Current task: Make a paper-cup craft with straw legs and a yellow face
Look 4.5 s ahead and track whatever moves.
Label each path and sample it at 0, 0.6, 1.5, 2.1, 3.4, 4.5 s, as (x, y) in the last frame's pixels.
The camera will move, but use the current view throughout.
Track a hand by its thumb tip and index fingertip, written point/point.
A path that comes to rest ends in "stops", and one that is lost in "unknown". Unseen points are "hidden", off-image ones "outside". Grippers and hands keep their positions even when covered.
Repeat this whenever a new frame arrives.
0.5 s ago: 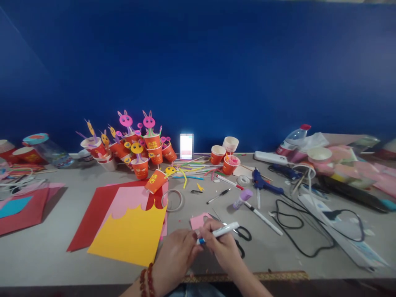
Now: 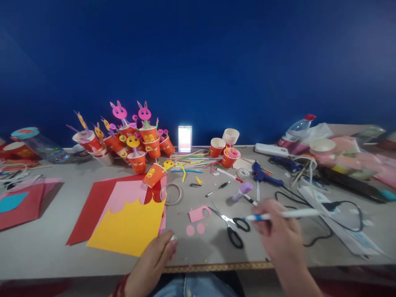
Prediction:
white marker with blue tip: (283, 214) (211, 225) (208, 228) stops
left hand: (176, 238)/(175, 252) (176, 245)/(191, 237) stops
right hand: (261, 201)/(256, 216) (201, 226)/(201, 231) (198, 228)/(197, 232) stops

